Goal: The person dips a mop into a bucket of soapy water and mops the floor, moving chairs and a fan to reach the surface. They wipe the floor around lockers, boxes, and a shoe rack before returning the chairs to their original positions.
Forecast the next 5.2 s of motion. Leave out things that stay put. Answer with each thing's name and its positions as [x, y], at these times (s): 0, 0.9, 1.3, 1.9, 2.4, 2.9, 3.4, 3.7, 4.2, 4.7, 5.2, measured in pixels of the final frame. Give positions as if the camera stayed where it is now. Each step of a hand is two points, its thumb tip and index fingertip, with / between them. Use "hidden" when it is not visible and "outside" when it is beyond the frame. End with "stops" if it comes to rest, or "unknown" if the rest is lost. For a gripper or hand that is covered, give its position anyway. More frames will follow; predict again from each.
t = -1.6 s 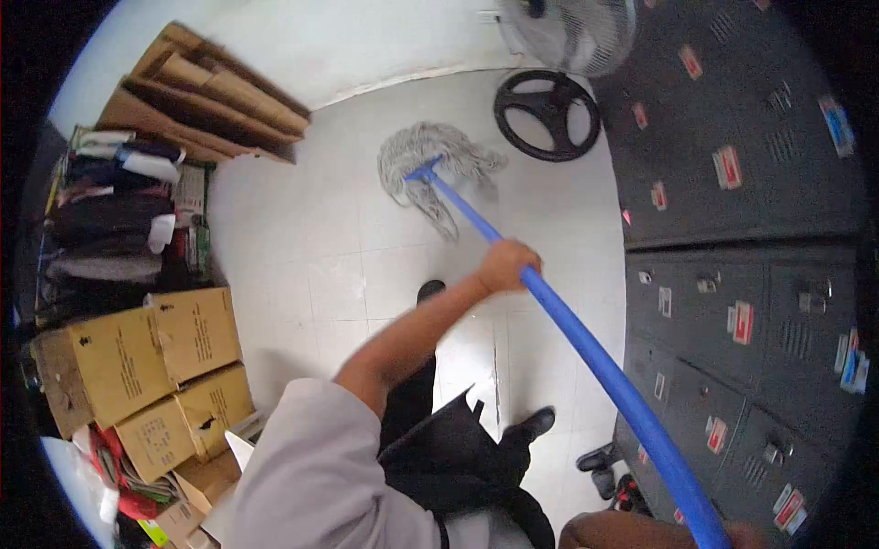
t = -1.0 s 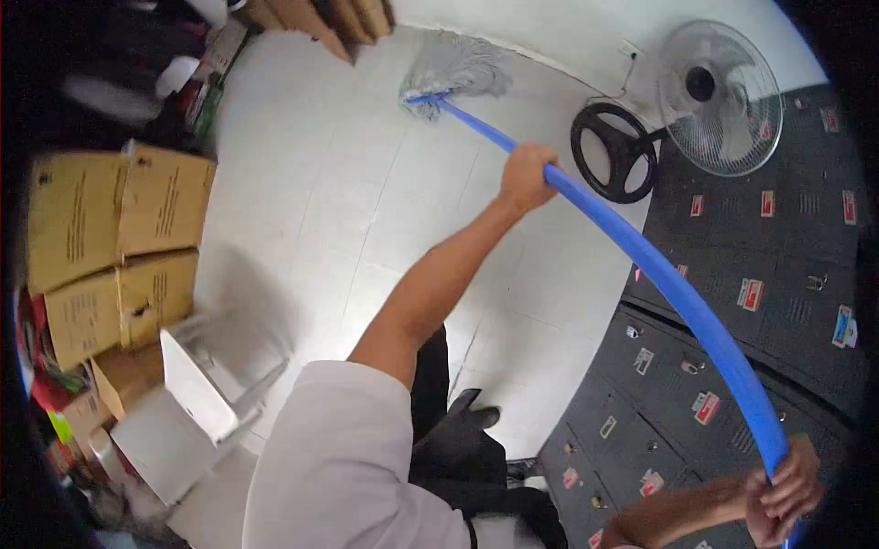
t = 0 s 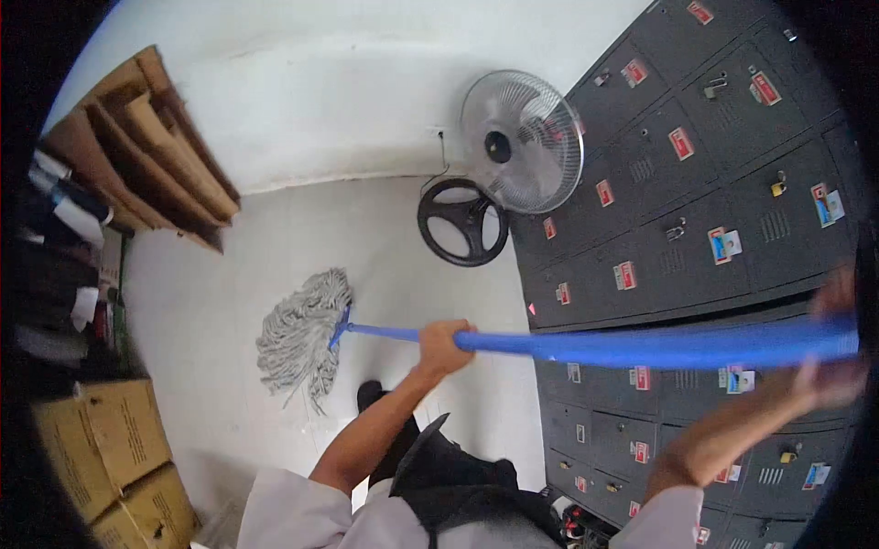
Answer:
string mop with blue handle: [439, 338] [305, 373] [327, 362] [327, 410] [334, 407] [314, 410] [318, 470] [306, 457] [308, 467] [305, 452] [317, 445]
standing fan with black ring base: [508, 165] [509, 155] [501, 150] [402, 148] [334, 137] [326, 150] [327, 152] [329, 150] [324, 158] stops
left hand: [470, 331]/[465, 331] [225, 460]/[237, 457] [262, 454]/[287, 464] [305, 498]/[328, 506] [326, 506]/[346, 512] [297, 532]/[323, 538] outside outside outside [280, 547]/outside [288, 542]/outside

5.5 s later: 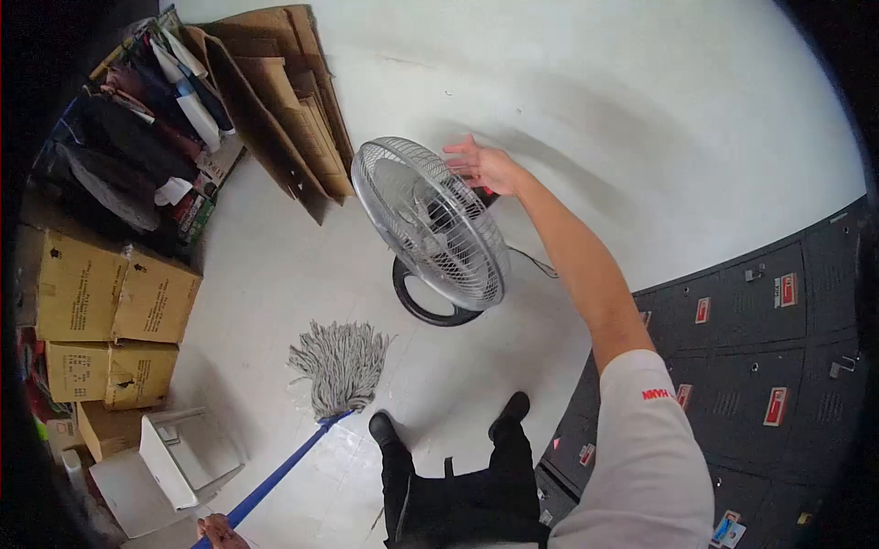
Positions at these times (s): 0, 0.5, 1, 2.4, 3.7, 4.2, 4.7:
string mop with blue handle: [282, 471] [294, 463] [292, 463] [294, 456] hidden hidden [297, 471]
standing fan with black ring base: [434, 228] [431, 228] [431, 226] [442, 221] hidden hidden [452, 236]
left hand: [206, 516]/[213, 524] [211, 531]/[226, 536] [208, 532]/[227, 540] [189, 535]/[202, 546] unknown
right hand: [462, 137]/[449, 148] [488, 169]/[491, 163] [484, 167]/[494, 163] [481, 272]/[480, 269] unknown

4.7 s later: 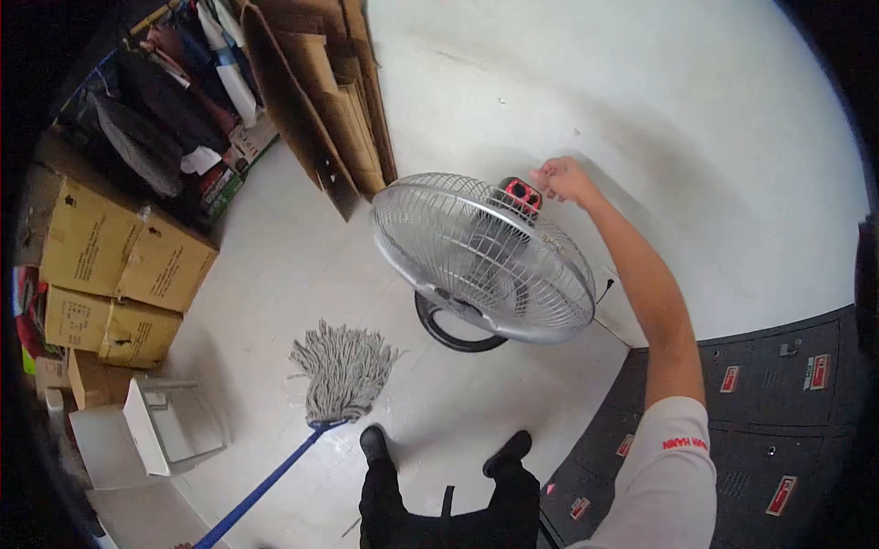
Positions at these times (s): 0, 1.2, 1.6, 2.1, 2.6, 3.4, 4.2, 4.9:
string mop with blue handle: [271, 479] [239, 497] [244, 493] [242, 495] [255, 487] [271, 474] [253, 496] [251, 505]
standing fan with black ring base: [483, 261] [442, 286] [451, 275] [446, 270] [446, 270] [438, 262] [469, 237] [464, 248]
left hand: outside outside [169, 548]/outside [166, 541]/outside [163, 539]/outside [164, 539]/outside outside outside
right hand: [531, 156]/[536, 174] [355, 272]/[375, 214] [414, 174]/[449, 165] [558, 311]/[560, 306] [532, 267]/[526, 260] [478, 216]/[479, 215] [481, 175]/[475, 185] [449, 165]/[452, 175]

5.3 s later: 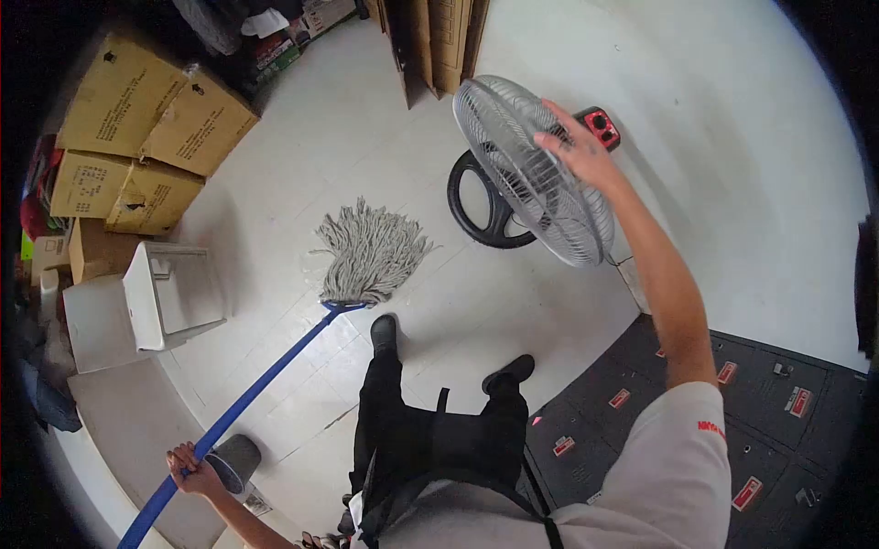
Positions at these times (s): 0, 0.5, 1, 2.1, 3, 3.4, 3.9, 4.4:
string mop with blue handle: [258, 386] [233, 384] [175, 328] outside outside [493, 520] outside outside
left hand: [174, 455]/[184, 465] [168, 432]/[171, 437] [169, 311]/[166, 318] [363, 547]/[353, 538] outside [503, 462]/[513, 458] outside [450, 540]/[455, 541]
right hand: [540, 134]/[549, 98] [548, 133]/[569, 103] [442, 377]/[463, 360] unknown

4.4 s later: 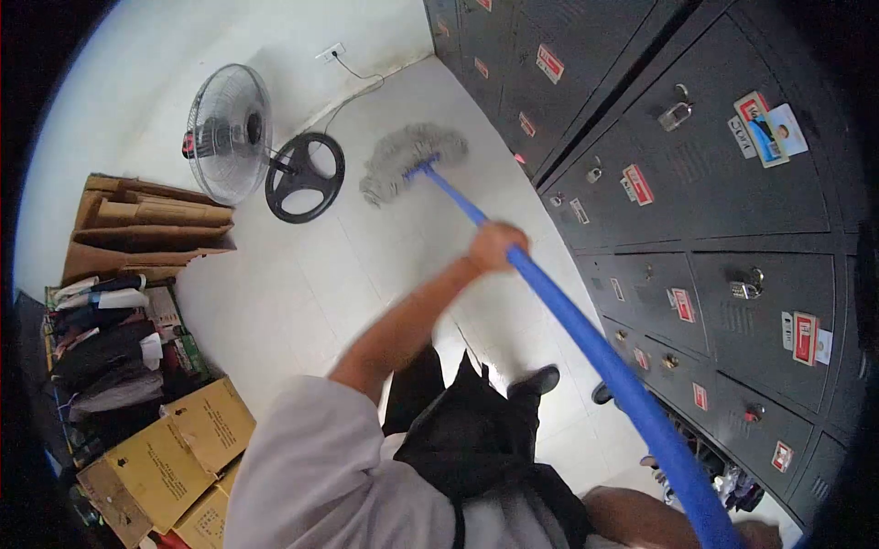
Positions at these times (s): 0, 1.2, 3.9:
string mop with blue handle: [508, 248] [529, 186] [558, 161]
left hand: [525, 255]/[525, 248] [546, 192]/[536, 191] [561, 186]/[559, 176]

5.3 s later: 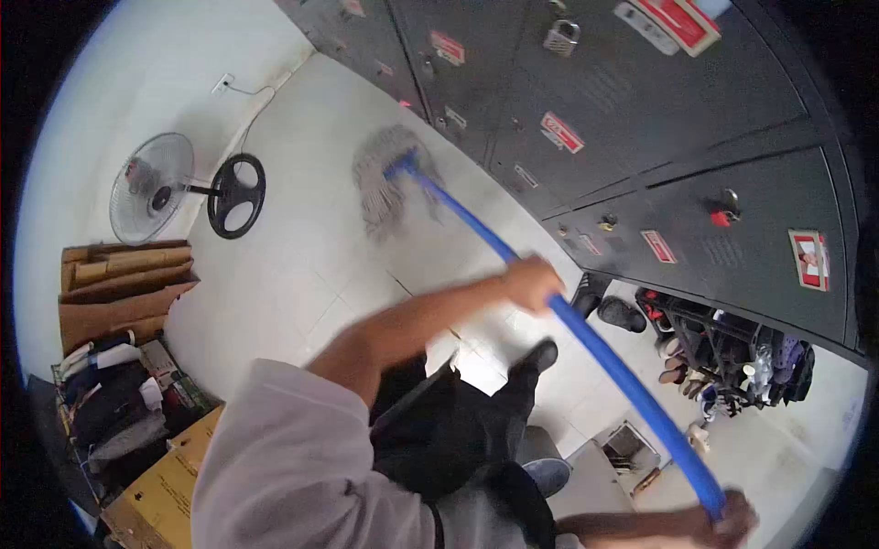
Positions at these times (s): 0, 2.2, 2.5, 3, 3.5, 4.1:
string mop with blue handle: [529, 277] [217, 388] [215, 431] [260, 453] [242, 488] [210, 478]
left hand: [546, 306]/[550, 294] [256, 347]/[253, 347] [249, 415]/[244, 417] [293, 404]/[292, 417] [278, 418]/[273, 418] [229, 411]/[233, 418]

